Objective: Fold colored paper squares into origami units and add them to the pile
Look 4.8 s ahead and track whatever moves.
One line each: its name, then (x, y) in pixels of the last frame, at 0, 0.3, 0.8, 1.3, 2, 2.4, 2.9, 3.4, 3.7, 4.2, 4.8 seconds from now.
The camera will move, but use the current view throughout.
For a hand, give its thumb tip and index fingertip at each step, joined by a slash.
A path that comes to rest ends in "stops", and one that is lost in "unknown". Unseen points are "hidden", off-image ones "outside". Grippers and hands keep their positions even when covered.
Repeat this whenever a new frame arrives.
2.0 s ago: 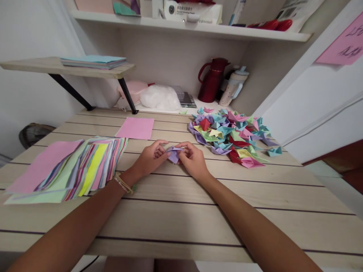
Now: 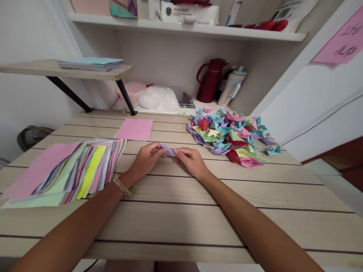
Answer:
purple folded origami paper: (168, 151) (170, 151) (171, 159) (170, 155) (170, 158) (170, 160) (170, 160) (169, 160) stops
left hand: (167, 151)/(166, 153) (168, 151)/(167, 152) (170, 155)/(168, 149) (172, 159)/(169, 148) (170, 156)/(169, 158) (170, 155)/(168, 158) (168, 154)/(168, 158) (167, 153)/(167, 157) (167, 152)/(166, 156) (165, 148)/(163, 152) (169, 152)/(166, 153)
right hand: (174, 153)/(169, 153) (174, 152)/(169, 153) (172, 162)/(167, 155) (175, 158)/(165, 150) (171, 156)/(169, 151) stops

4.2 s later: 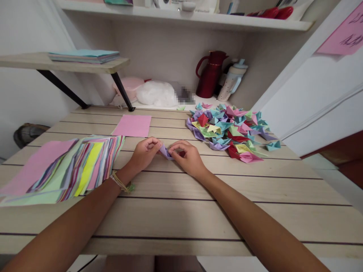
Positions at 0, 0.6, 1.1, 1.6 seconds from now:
left hand: (163, 144)/(161, 148) (168, 148)/(165, 150) (166, 146)/(163, 144) (170, 162)/(169, 147)

